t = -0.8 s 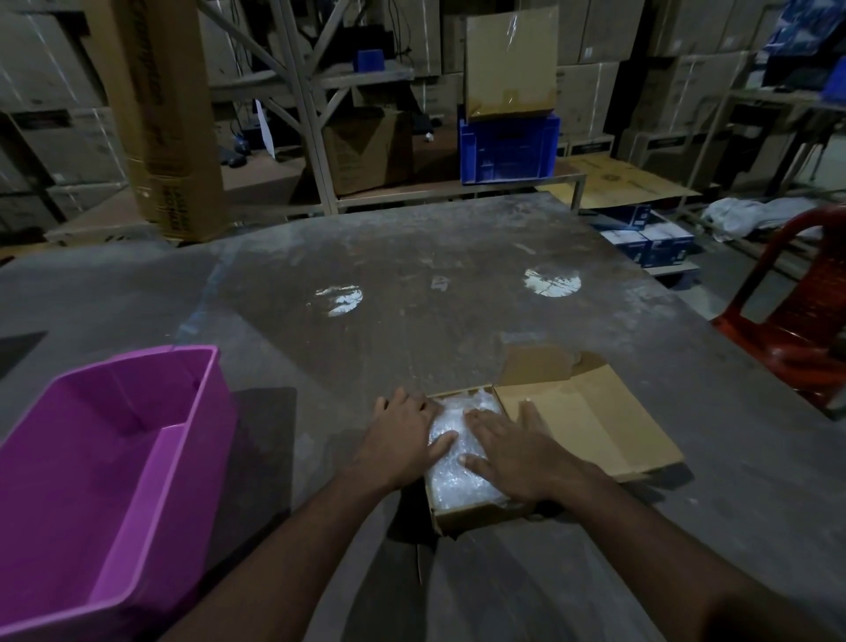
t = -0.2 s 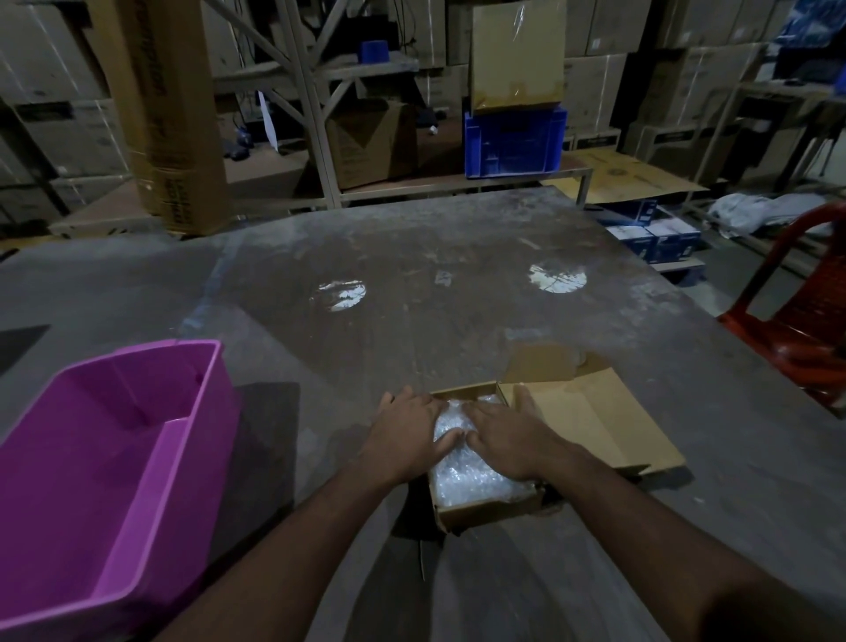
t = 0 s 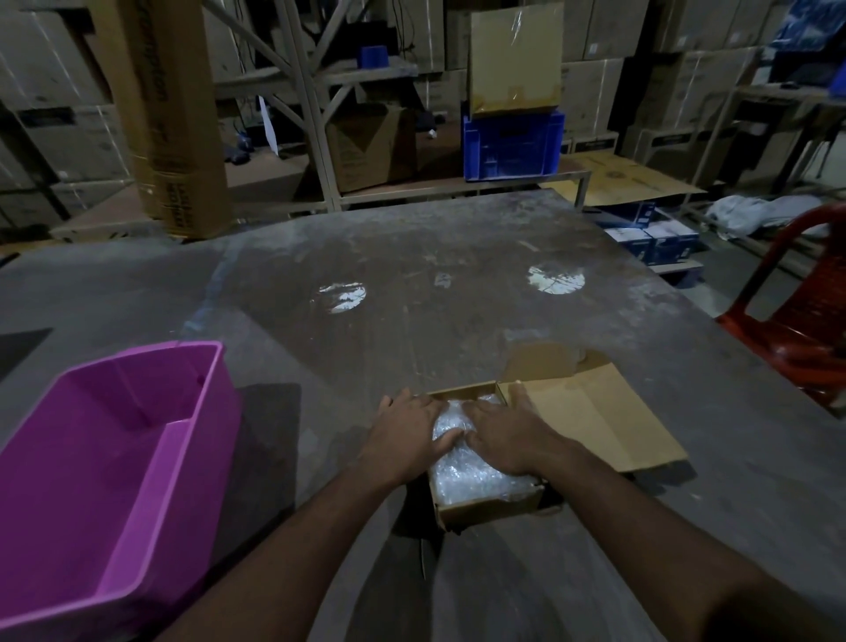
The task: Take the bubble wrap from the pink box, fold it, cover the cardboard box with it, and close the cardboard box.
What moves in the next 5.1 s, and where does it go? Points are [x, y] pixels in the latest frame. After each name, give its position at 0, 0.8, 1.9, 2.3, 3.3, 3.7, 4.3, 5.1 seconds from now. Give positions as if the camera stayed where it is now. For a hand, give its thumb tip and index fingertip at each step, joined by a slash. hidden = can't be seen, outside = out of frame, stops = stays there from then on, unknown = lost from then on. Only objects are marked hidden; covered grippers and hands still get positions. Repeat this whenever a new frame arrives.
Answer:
small cardboard box with hinged lid: [509, 443] [512, 451] [514, 448] [516, 444] [448, 468] [446, 473] [451, 461] [433, 479]
folded bubble wrap: [472, 457] [476, 448] [475, 433] [477, 448] [445, 484] [443, 489] [451, 471] hidden
left hand: [459, 425]/[445, 400] [438, 401]/[430, 382] [510, 486]/[505, 464] [447, 400]/[441, 391] [371, 444]/[384, 436] [382, 371]/[393, 418] [402, 355]/[406, 415] [405, 400]/[398, 426]
right hand: [461, 427]/[463, 399] [601, 454]/[615, 466] [628, 459]/[635, 488] [591, 433]/[622, 428] [494, 504]/[517, 437] [519, 497]/[526, 440] [551, 458]/[522, 440] [502, 463]/[506, 446]

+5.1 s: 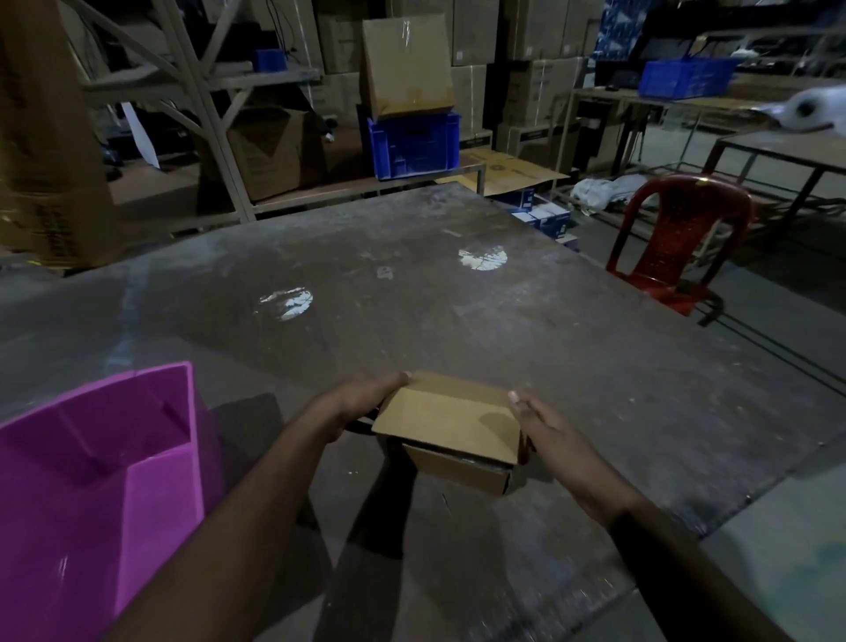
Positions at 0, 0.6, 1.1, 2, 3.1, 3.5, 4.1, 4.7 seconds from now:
left hand: [406, 371]/[401, 397] [405, 395]/[406, 413] [407, 409]/[404, 412] [406, 443]/[394, 455] [398, 465]/[394, 432] [411, 468]/[407, 391] [402, 448]/[405, 397] [427, 438]/[398, 420]
right hand: [513, 391]/[502, 386] [495, 430]/[514, 406] [493, 452]/[512, 438] [503, 471]/[518, 459] [510, 474]/[518, 462] [491, 485]/[499, 403] [493, 449]/[493, 423] [479, 408]/[497, 401]

